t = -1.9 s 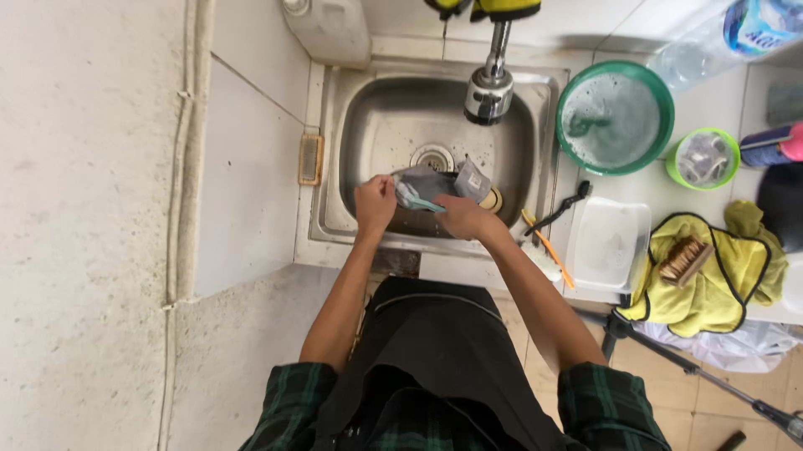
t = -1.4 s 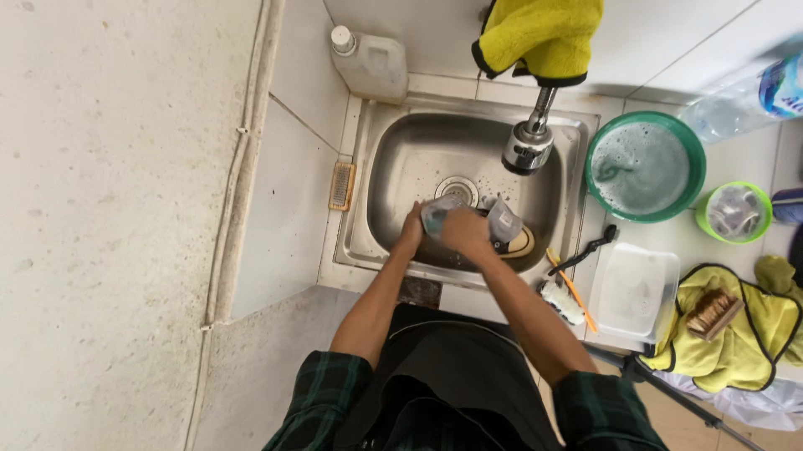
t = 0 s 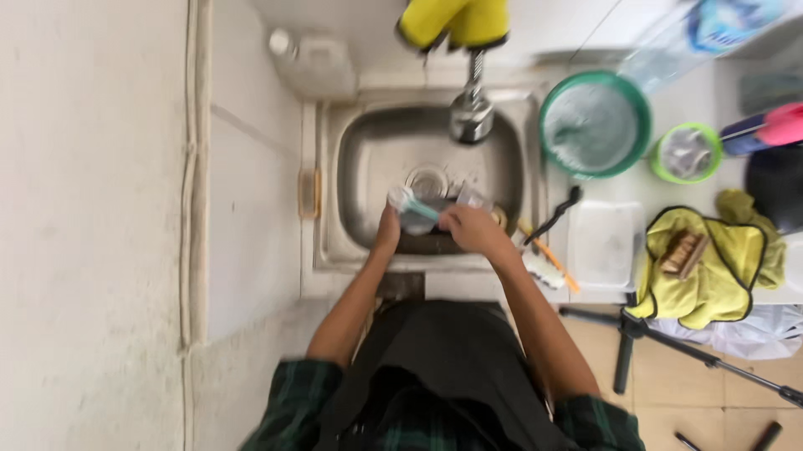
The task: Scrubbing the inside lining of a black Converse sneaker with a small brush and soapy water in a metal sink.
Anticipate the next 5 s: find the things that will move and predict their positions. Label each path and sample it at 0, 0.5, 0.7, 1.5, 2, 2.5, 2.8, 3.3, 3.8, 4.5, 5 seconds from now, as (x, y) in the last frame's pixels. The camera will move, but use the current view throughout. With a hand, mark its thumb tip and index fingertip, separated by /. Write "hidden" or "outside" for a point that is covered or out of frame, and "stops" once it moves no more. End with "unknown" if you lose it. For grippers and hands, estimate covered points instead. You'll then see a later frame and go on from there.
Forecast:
black Converse sneaker with grey lining: (445, 210) (445, 210) (438, 202) (431, 201) (427, 198) (432, 187) stops
small teal scrub brush: (418, 207) (587, 149) (585, 150) (404, 209) (395, 206) (402, 198) (404, 191) (401, 187) (407, 184) (402, 188) (405, 191)
left hand: (399, 182)/(398, 181) (399, 221)/(405, 181) (414, 211)/(378, 183) (379, 178)/(381, 166) (377, 175)/(395, 171) (390, 165)/(388, 160) (390, 164)/(390, 150) (380, 158)/(387, 144) (405, 147)/(389, 135) (403, 152)/(403, 152) (385, 146)/(393, 133)
right hand: (445, 224)/(444, 231) (588, 186)/(593, 175) (585, 186)/(590, 175) (421, 228)/(407, 224) (394, 201)/(386, 203) (401, 190)/(396, 199) (412, 198)/(407, 198) (417, 216)/(406, 199) (401, 170)/(408, 182) (401, 182)/(398, 192) (424, 203)/(413, 200)

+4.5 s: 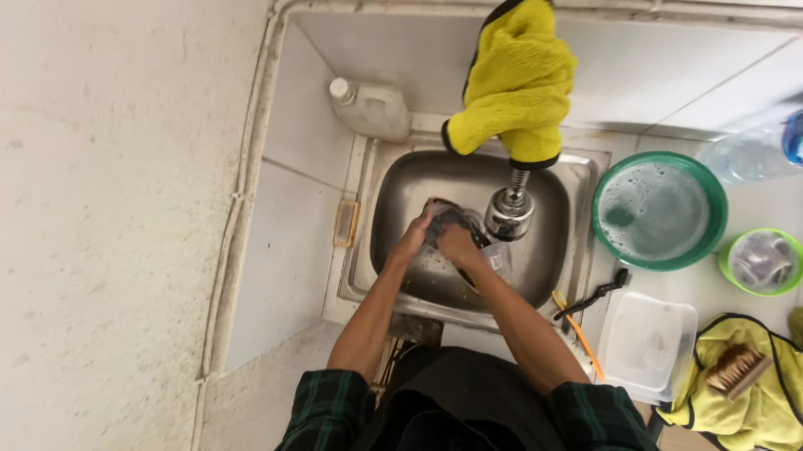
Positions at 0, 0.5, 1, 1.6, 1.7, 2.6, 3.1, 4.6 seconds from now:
black Converse sneaker with grey lining: (464, 236) (464, 242) (470, 235) (477, 251) (478, 251) (478, 245) (481, 256) (461, 239)
small teal scrub brush: (435, 232) (436, 238) (444, 233) (441, 244) (444, 239) (442, 249) (610, 233) (430, 230)
left hand: (440, 204)/(442, 197) (422, 196)/(435, 180) (435, 202)/(454, 195) (427, 197)/(457, 195) (428, 201)/(455, 198) (431, 205)/(438, 189) (469, 251)/(422, 223) (411, 216)/(428, 208)
right hand: (435, 226)/(431, 234) (453, 256)/(443, 247) (442, 234)/(434, 240) (437, 248)/(440, 256) (435, 253)/(436, 256) (447, 263)/(441, 273) (610, 273)/(607, 254) (440, 241)/(426, 224)

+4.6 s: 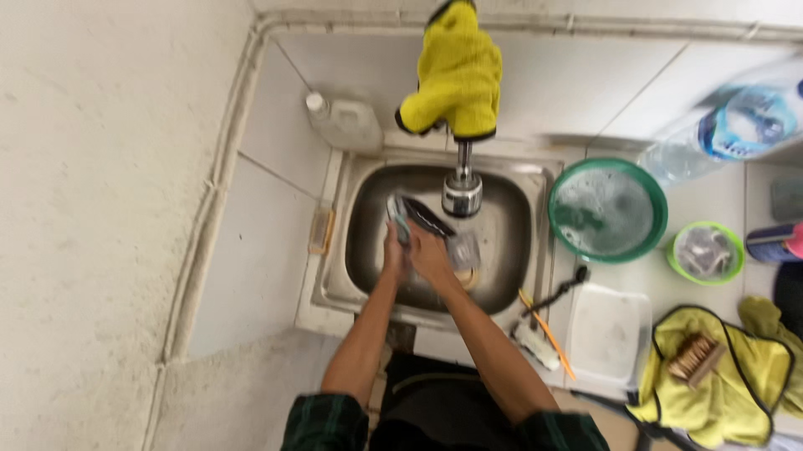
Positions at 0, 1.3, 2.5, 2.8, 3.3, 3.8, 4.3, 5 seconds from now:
black Converse sneaker with grey lining: (434, 236) (414, 221) (412, 222) (413, 226) (408, 218) stops
small teal scrub brush: (401, 222) (395, 219) (406, 221) (404, 223) (397, 209) (402, 225) (385, 208) (379, 204)
left hand: (385, 213)/(402, 207) (381, 191)/(396, 195) (397, 190)/(394, 192) (394, 190)/(401, 204) (388, 189)/(394, 198) (377, 185)/(387, 193) (371, 183)/(390, 198) (362, 188)/(387, 189)
right hand: (411, 231)/(398, 217) (399, 228)/(397, 230) (418, 232)/(413, 233) (413, 235)/(408, 234) (406, 224)/(401, 217) (407, 240)/(405, 227) (391, 224)/(386, 211) (391, 243)/(383, 233)

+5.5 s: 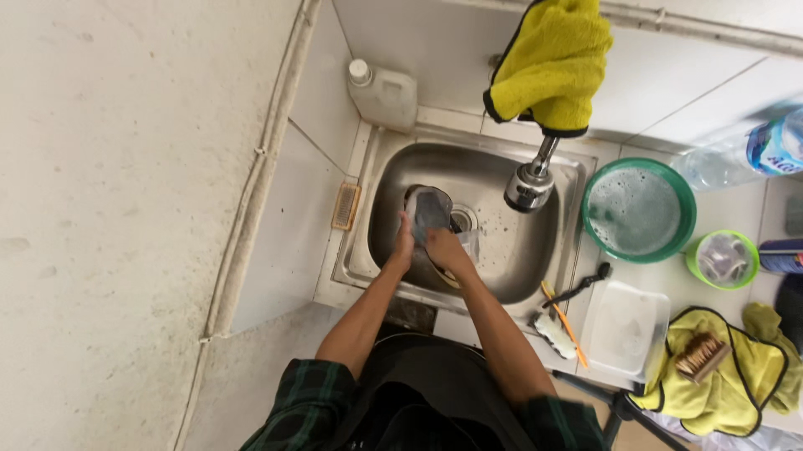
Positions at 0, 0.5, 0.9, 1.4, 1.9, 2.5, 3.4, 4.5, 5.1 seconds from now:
black Converse sneaker with grey lining: (438, 228) (436, 233) (438, 234) (437, 234) (447, 240) (449, 240) (444, 223) (441, 230) (444, 224)
small teal scrub brush: (420, 231) (428, 247) (428, 248) (434, 250) (633, 237) (555, 240) (439, 240) (445, 270) (445, 258)
left hand: (402, 202)/(409, 209) (404, 208)/(419, 212) (402, 207)/(417, 208) (402, 209)/(418, 214) (450, 262)/(442, 253) (444, 250)/(423, 235) (434, 217)/(429, 228) (428, 218)/(426, 222) (435, 242)/(432, 254)
right hand: (422, 236)/(418, 247) (434, 256)/(430, 257) (437, 257)/(426, 252) (434, 263)/(433, 263) (623, 275)/(631, 250) (559, 278)/(553, 265) (432, 262)/(434, 260) (454, 271)/(447, 275) (455, 272)/(446, 261)

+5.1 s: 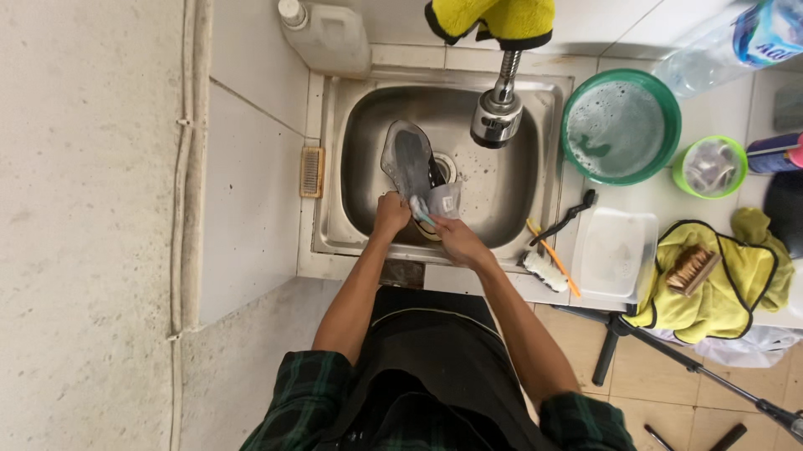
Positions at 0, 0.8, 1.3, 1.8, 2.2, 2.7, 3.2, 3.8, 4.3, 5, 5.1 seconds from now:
black Converse sneaker with grey lining: (418, 177) (416, 171) (409, 169) (402, 176) (403, 173) (403, 169) (407, 172) (410, 178) (413, 186) stops
small teal scrub brush: (423, 213) (413, 196) (409, 198) (406, 207) (408, 208) (398, 186) (409, 203) (408, 206) (427, 216) (531, 184) (559, 175)
left hand: (411, 198)/(410, 211) (407, 202)/(411, 216) (389, 153)/(388, 163) (381, 155)/(382, 164) (383, 159)/(381, 163) (380, 160)/(379, 163) (391, 158)/(390, 167) (407, 217)/(413, 202) (414, 193)/(373, 164) (438, 225)/(443, 208) (436, 239)/(430, 222)
right hand: (435, 226)/(425, 216) (420, 214)/(413, 198) (410, 216)/(407, 214) (410, 205)/(402, 201) (419, 218)/(408, 211) (397, 209)/(396, 210) (411, 223)/(412, 224) (405, 215)/(399, 208) (433, 227)/(427, 219) (536, 225)/(528, 220) (558, 214)/(547, 213)

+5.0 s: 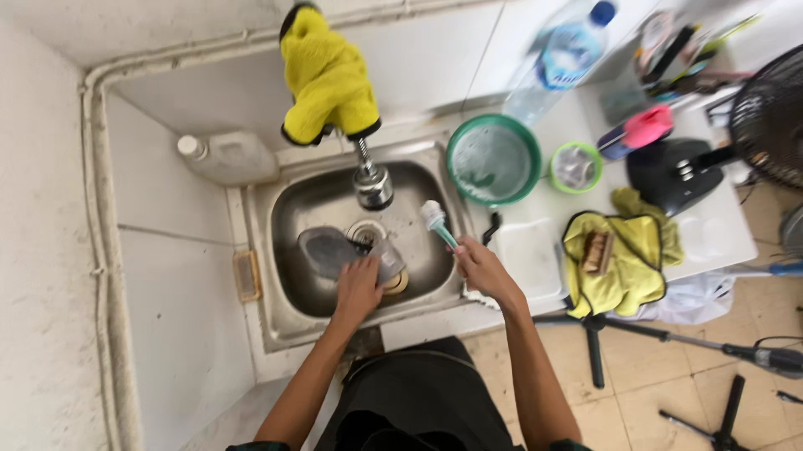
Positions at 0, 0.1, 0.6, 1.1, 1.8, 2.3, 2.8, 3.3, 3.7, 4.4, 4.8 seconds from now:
black Converse sneaker with grey lining: (351, 258) (352, 257) (358, 251) (366, 242) (369, 238) (357, 250) (349, 262) (351, 253) (353, 252) (363, 253) (360, 262)
small teal scrub brush: (440, 225) (459, 212) (480, 177) (482, 173) (404, 221) (353, 260) (346, 264) (336, 259) (344, 255) (341, 261) (388, 235)
left hand: (378, 285)/(378, 268) (381, 298)/(372, 284) (388, 241)/(376, 229) (380, 262)/(382, 271) (358, 250)/(330, 243) (320, 267)/(311, 220) (345, 278)/(342, 236) (350, 287)/(334, 228) (349, 281)/(331, 226) (362, 282)/(341, 230) (338, 300)/(317, 267)
right hand: (456, 258)/(450, 257) (469, 244)/(463, 246) (487, 200)/(486, 187) (493, 203)/(496, 195) (432, 235)/(438, 242) (361, 260)/(378, 271) (358, 268)/(367, 277) (341, 266)/(351, 266) (343, 257)/(358, 267) (340, 265)/(361, 268) (420, 263)/(413, 251)

